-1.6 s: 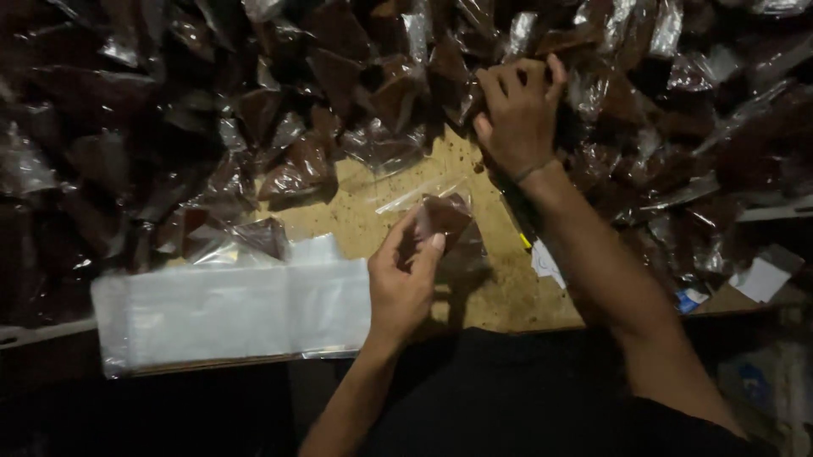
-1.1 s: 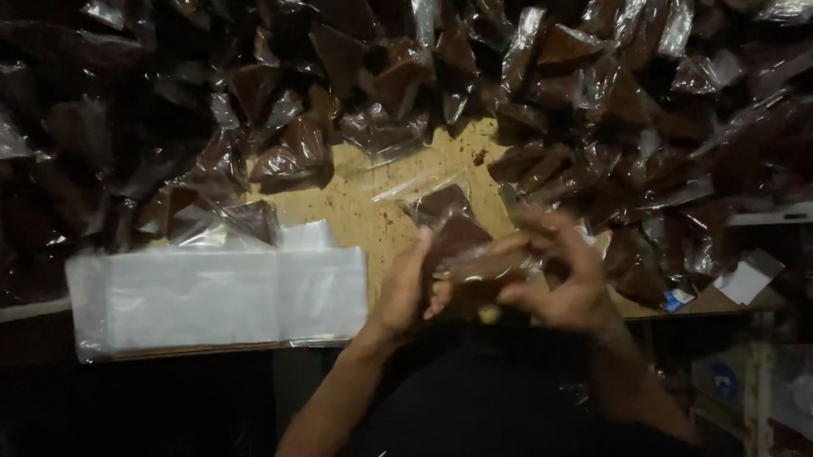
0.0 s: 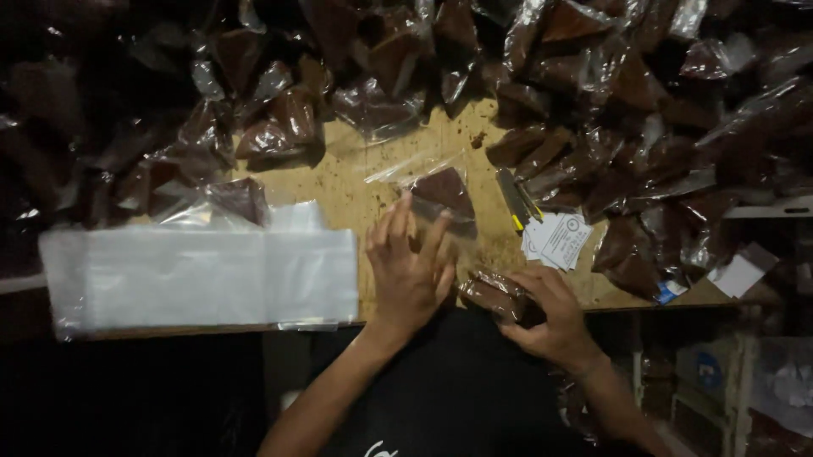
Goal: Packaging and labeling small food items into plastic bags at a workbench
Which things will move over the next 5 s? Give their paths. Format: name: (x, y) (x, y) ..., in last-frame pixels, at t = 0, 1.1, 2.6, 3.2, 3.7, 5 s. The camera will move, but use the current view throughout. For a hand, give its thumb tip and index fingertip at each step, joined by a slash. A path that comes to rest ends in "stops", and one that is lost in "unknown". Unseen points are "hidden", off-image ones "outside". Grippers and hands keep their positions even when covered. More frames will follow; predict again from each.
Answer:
long clear plastic bag: (441, 218) (442, 221) (447, 216) (426, 193) stops
wrapped brown triangular snack: (486, 298) (475, 286) (452, 233) hidden hidden hidden
wrapped brown triangular snack: (503, 291) (490, 277) (461, 225) hidden hidden hidden
wrapped brown triangular snack: hidden hidden hidden (529, 101) (523, 104) (438, 205)
left hand: (446, 245)/(445, 218) (447, 251)/(445, 217) (470, 260)/(461, 188) (451, 232)/(456, 217) (478, 248)/(466, 207) (425, 222)/(426, 190)
right hand: (495, 319)/(507, 275) (487, 309)/(496, 265) (449, 253)/(448, 232) (467, 219)/(452, 183) (505, 121)/(526, 86) (537, 63)/(568, 34)

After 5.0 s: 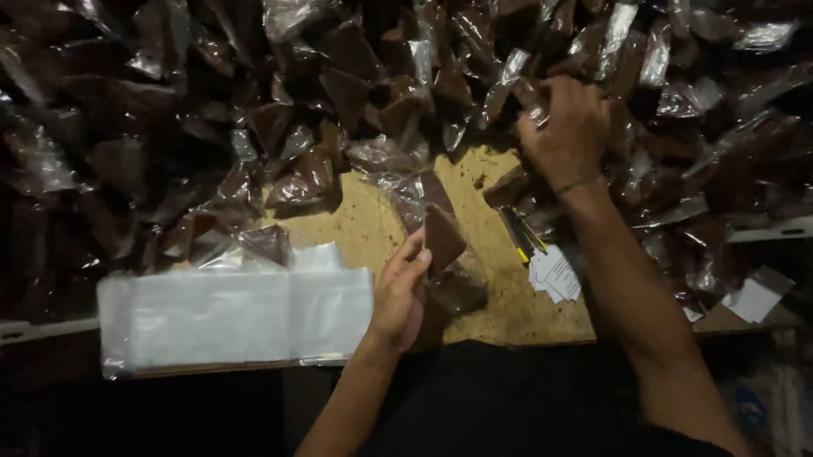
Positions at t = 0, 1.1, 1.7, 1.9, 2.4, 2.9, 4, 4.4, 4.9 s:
wrapped brown triangular snack: (442, 239) (494, 284) (483, 295) (469, 291) (467, 281) (464, 272) hidden hidden hidden
wrapped brown triangular snack: (533, 102) (506, 276) (489, 276) (471, 273) (471, 269) (471, 265) hidden hidden hidden
wrapped brown triangular snack: hidden (522, 141) (522, 141) (522, 141) (522, 141) (522, 141) (531, 140) (433, 248) (441, 261)
left hand: (431, 254)/(432, 226) (446, 264)/(441, 236) (432, 270)/(441, 253) (432, 264)/(442, 243) (468, 290)/(479, 257) (466, 310)/(475, 303) (440, 295)/(444, 257) (447, 265)/(417, 225) (437, 282)/(434, 254)
right hand: (523, 112)/(548, 88) (505, 299)/(517, 264) (483, 305)/(508, 269) (486, 308)/(499, 272) (482, 294)/(476, 269) (462, 270)/(477, 245) (512, 174)/(529, 149) (469, 219)/(445, 170) (528, 172)/(535, 144)

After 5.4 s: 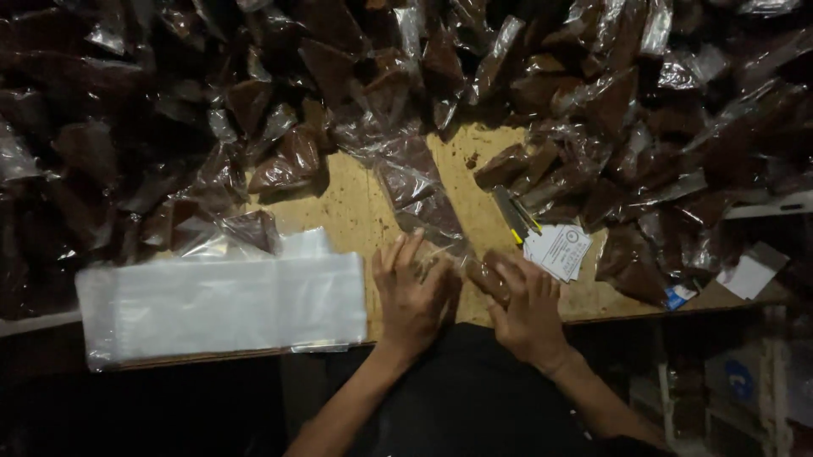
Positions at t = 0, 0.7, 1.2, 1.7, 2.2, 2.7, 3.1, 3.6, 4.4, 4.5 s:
long clear plastic bag: (417, 197) (416, 197) (413, 200) (408, 202) (411, 205) (411, 207) (411, 210) (414, 211) (430, 240) (436, 245)
wrapped brown triangular snack: (485, 279) (457, 289) (450, 267) hidden hidden hidden hidden hidden hidden hidden
wrapped brown triangular snack: (500, 270) (476, 279) (465, 262) hidden hidden hidden hidden hidden hidden hidden
white printed paper label: (563, 250) (563, 250) (563, 250) (563, 250) (566, 245) (510, 305) (501, 295) (467, 291) (444, 252) (445, 264)
left hand: (459, 273)/(449, 260) (423, 280)/(402, 247) (445, 270)/(444, 249) (454, 282)/(459, 267) (450, 294)/(452, 261) (486, 304)/(485, 293) (472, 299)/(456, 288) (468, 311)/(468, 304) (463, 270)/(456, 264) (420, 213)/(417, 186)
right hand: (490, 291)/(500, 262) (466, 299)/(479, 270) (454, 268)/(464, 236) (457, 249)/(448, 217) (566, 259)/(580, 222) (500, 317)/(512, 299) (510, 294)/(515, 293) (474, 298)/(481, 296) (463, 274)/(480, 250) (456, 265)/(477, 247)

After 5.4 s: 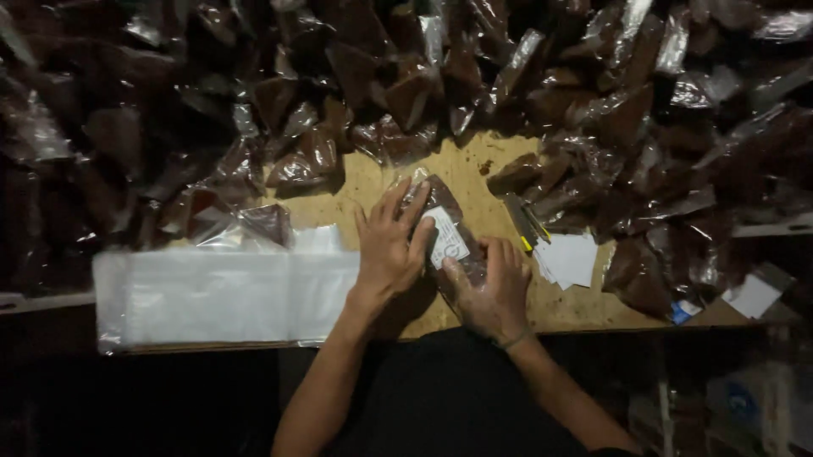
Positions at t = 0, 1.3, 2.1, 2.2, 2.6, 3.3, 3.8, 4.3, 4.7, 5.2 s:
long clear plastic bag: (447, 237) (424, 209) (421, 206) (421, 206) (421, 206) (421, 206) (427, 214) (439, 208) (433, 211) (424, 226)
white printed paper label: (443, 237) (422, 218) (417, 210) (417, 210) (417, 210) (417, 210) (422, 216) (431, 208) (429, 208) (424, 215)
wrapped brown triangular snack: hidden hidden (489, 111) (426, 189) (399, 245) (442, 238) (478, 255) (490, 303) (476, 291) (459, 277)
wrapped brown triangular snack: (408, 98) (408, 98) (408, 98) (408, 98) (395, 90) (472, 236) (488, 240) (501, 285) (488, 280) (473, 274)
left hand: (431, 220)/(426, 183) (463, 292)/(460, 275) (445, 275)/(419, 238) (439, 258)/(384, 216) (380, 239)/(398, 206) (431, 250)/(424, 224) (442, 288)/(451, 256) (466, 266)/(473, 254) (497, 288)/(500, 276) (498, 325)/(501, 316)
right hand: (443, 266)/(476, 246) (457, 255)/(450, 211) (467, 124)/(479, 101) (444, 173)/(452, 157) (412, 113)/(383, 67) (466, 246)/(468, 210) (488, 274)/(501, 230) (491, 305)/(526, 268) (487, 296)/(481, 273) (485, 289)/(496, 263)

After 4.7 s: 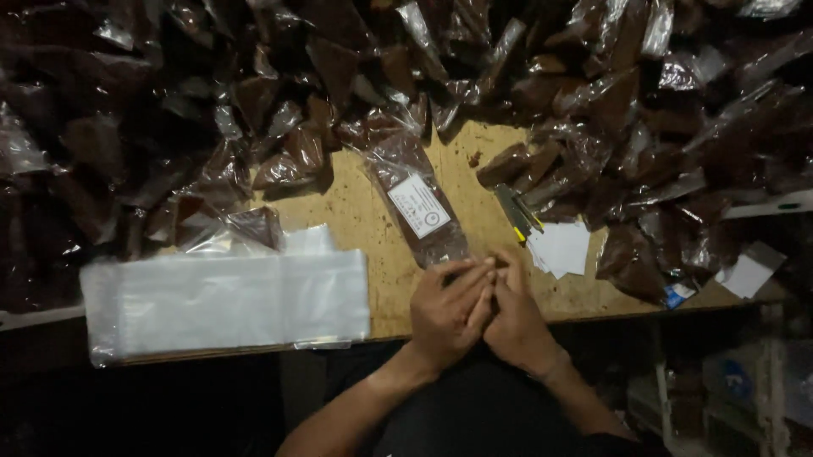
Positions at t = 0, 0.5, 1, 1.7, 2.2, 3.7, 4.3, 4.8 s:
long clear plastic bag: (420, 209) (413, 225) (419, 235) (416, 222) (413, 223) (430, 310) (439, 326) (444, 321)
wrapped brown triangular snack: (471, 287) (454, 273) (450, 272) (448, 265) hidden hidden hidden hidden
wrapped brown triangular snack: (483, 276) (468, 270) (461, 271) (461, 264) hidden hidden hidden hidden
left hand: (492, 284)/(494, 272) (494, 320)/(496, 312) (412, 234)/(374, 198) (444, 295)/(410, 258) (459, 303)/(456, 264) (433, 282)/(405, 193) (480, 250)/(495, 233) (469, 226)/(484, 230)
right hand: (482, 292)/(476, 269) (481, 285)/(492, 258) (461, 291)/(469, 267) (462, 286)/(473, 252) (462, 287)/(467, 249) (526, 265)/(519, 230) (511, 293)/(475, 249) (552, 233)/(537, 249)

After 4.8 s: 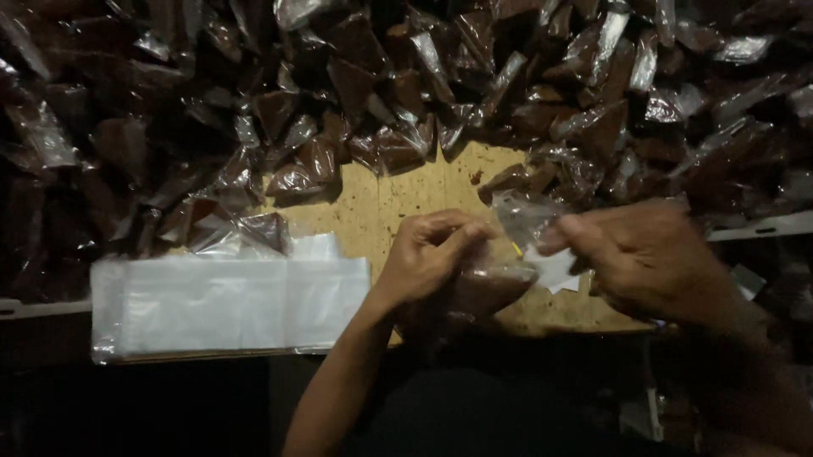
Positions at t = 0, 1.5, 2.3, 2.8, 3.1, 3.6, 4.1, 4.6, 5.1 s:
long clear plastic bag: (480, 279) (495, 274) (497, 292) (490, 281) (493, 283) (499, 287) (496, 289) (490, 279) (497, 269)
metal stapler with yellow tips: (518, 220) (518, 220) (518, 220) (518, 220) (518, 220) (518, 220) (518, 220) (512, 211) (595, 202)
left hand: (482, 225)/(494, 229) (479, 264)/(475, 257) (484, 325)/(464, 307) (491, 277)/(482, 275) (498, 268)/(498, 253) (508, 265)/(506, 248) (513, 269)/(499, 245) (478, 258)/(479, 269) (507, 247)/(503, 248)
right hand: (557, 233)/(542, 250) (557, 214)/(571, 181) (522, 281)/(548, 292) (521, 264)/(531, 230) (508, 254)/(517, 259) (520, 266)/(522, 260) (521, 278)/(523, 266) (501, 227)/(524, 220) (616, 190)/(592, 174)

